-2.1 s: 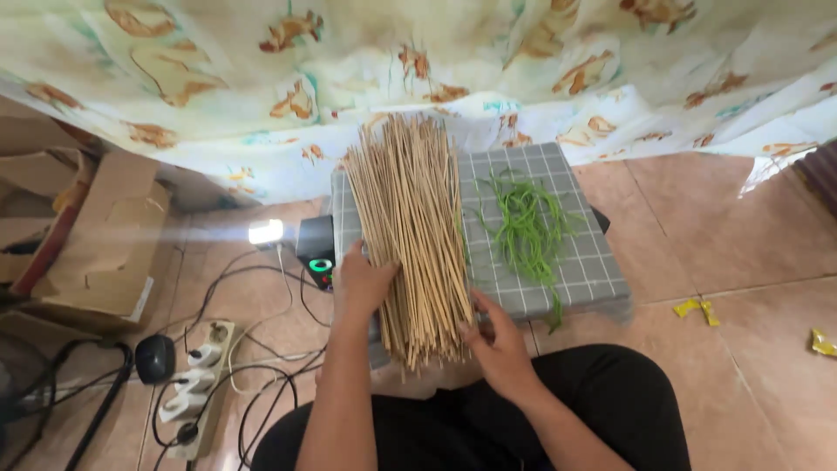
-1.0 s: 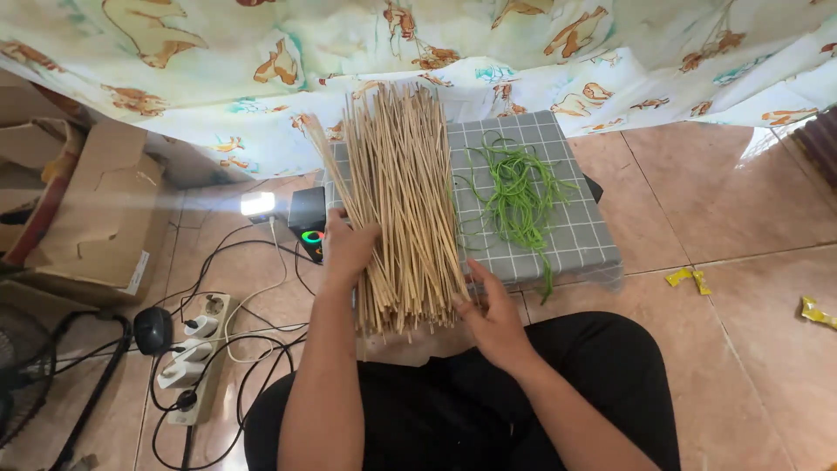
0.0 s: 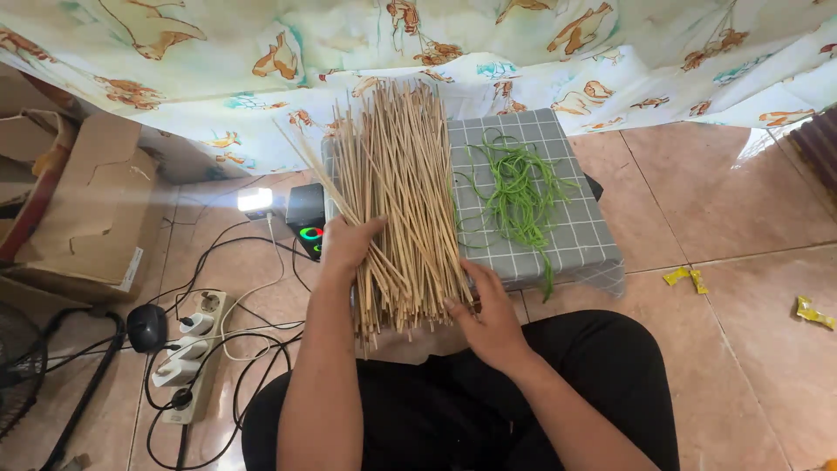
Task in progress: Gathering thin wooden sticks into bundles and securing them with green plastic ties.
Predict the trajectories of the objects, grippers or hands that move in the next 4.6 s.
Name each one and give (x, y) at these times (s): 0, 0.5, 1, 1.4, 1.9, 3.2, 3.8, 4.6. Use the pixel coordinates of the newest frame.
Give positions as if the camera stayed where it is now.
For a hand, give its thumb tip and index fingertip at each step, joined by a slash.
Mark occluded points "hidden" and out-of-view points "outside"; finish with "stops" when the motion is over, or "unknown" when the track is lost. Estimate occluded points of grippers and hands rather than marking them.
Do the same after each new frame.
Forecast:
bundle of thin wooden sticks: (353, 207) (355, 205) (358, 204) (364, 204) (371, 203) (353, 165) (345, 153) (151, 180)
left hand: (385, 224)/(364, 220) (380, 221)/(371, 220) (386, 219)/(375, 218) (400, 210)/(378, 217) (408, 214)/(393, 226) (416, 224)/(412, 230) (441, 257)/(448, 244) (294, 195)/(305, 199)
right hand: (445, 296)/(461, 255) (446, 298)/(461, 257) (447, 298)/(461, 258) (446, 298)/(462, 259) (441, 308)/(435, 275) (424, 318)/(436, 253) (421, 337)/(424, 278) (475, 275)/(457, 284)

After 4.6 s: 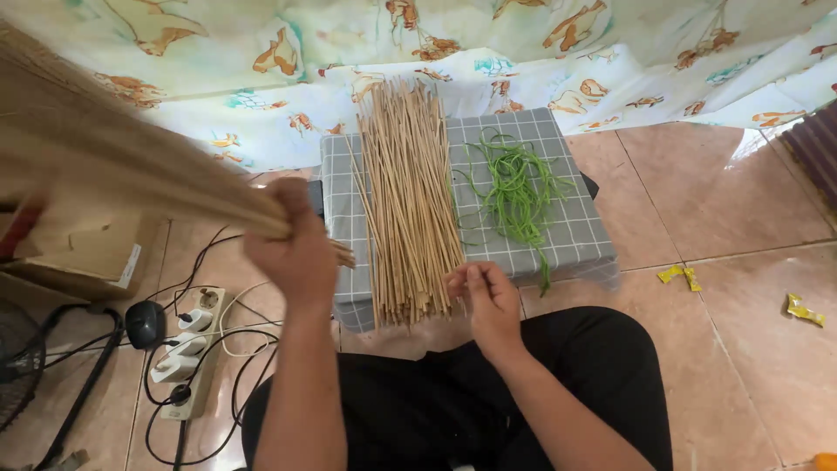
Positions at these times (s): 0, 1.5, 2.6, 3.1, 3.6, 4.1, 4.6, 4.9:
bundle of thin wooden sticks: (157, 170) (290, 114) (329, 171) (277, 186) (292, 162) (221, 127) (300, 129) (318, 128)
left hand: (295, 186)/(306, 191) (352, 195)/(353, 213) (377, 231)/(404, 219) (357, 217)/(370, 217) (398, 233)/(400, 230) (350, 207)/(342, 212) (357, 200)/(355, 229) (362, 201)/(367, 218)
right hand: (471, 267)/(454, 276) (459, 267)/(465, 256) (452, 311)/(437, 312) (473, 288)/(446, 277) (447, 300)/(433, 274) (469, 274)/(480, 257) (480, 283)/(477, 264) (483, 279)/(479, 281)

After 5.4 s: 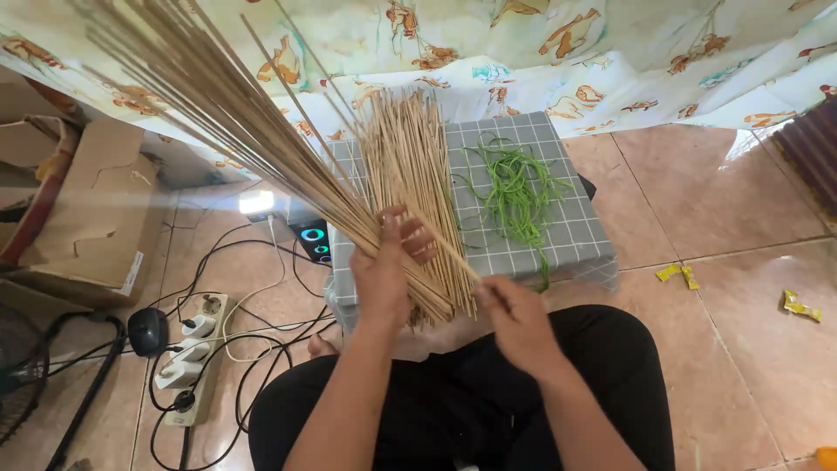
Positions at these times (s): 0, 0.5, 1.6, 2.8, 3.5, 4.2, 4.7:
bundle of thin wooden sticks: (288, 164) (304, 164) (310, 131) (320, 119) (339, 142) (304, 157) (321, 159)
few thin wooden sticks: hidden hidden hidden (427, 185) (450, 186) (435, 189) (439, 193)
left hand: (383, 219)/(400, 210) (395, 220)/(395, 217) (360, 200)/(360, 211) (362, 195)/(364, 202) (392, 215)/(397, 219) (364, 211)/(368, 220) (386, 219)/(384, 222)
right hand: (485, 287)/(472, 291) (455, 293)/(453, 285) (438, 287)/(440, 264) (489, 268)/(488, 258) (540, 274)/(535, 260) (490, 280)/(488, 267) (501, 267)/(503, 267)

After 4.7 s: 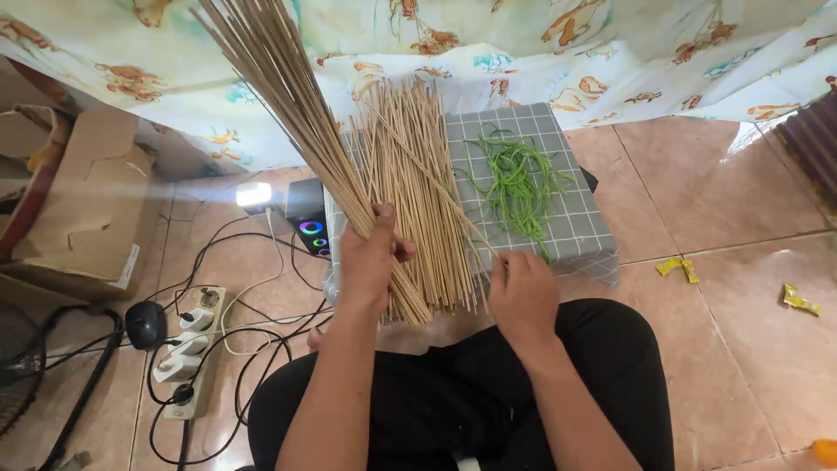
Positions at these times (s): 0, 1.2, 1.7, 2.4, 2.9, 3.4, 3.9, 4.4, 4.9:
bundle of thin wooden sticks: (320, 150) (305, 155) (257, 139) (253, 141) (289, 167) (284, 180) (267, 164) (258, 153) (239, 177)
few thin wooden sticks: hidden hidden (460, 216) (488, 197) (403, 217) (409, 236) (411, 230) hidden hidden
left hand: (385, 211)/(384, 214) (420, 220)/(423, 209) (374, 214)/(378, 201) (365, 209)/(370, 199) (387, 214)/(383, 195) (375, 218)/(377, 191) (397, 219)/(413, 224) (387, 215)/(399, 217) (389, 221)/(386, 208)
right hand: (501, 260)/(503, 260) (468, 285)/(452, 260) (484, 273)/(489, 258) (546, 265)/(537, 245) (483, 286)/(472, 273) (482, 293)/(466, 279) (496, 262)/(523, 226) (458, 282)/(452, 271) (497, 256)/(457, 253)

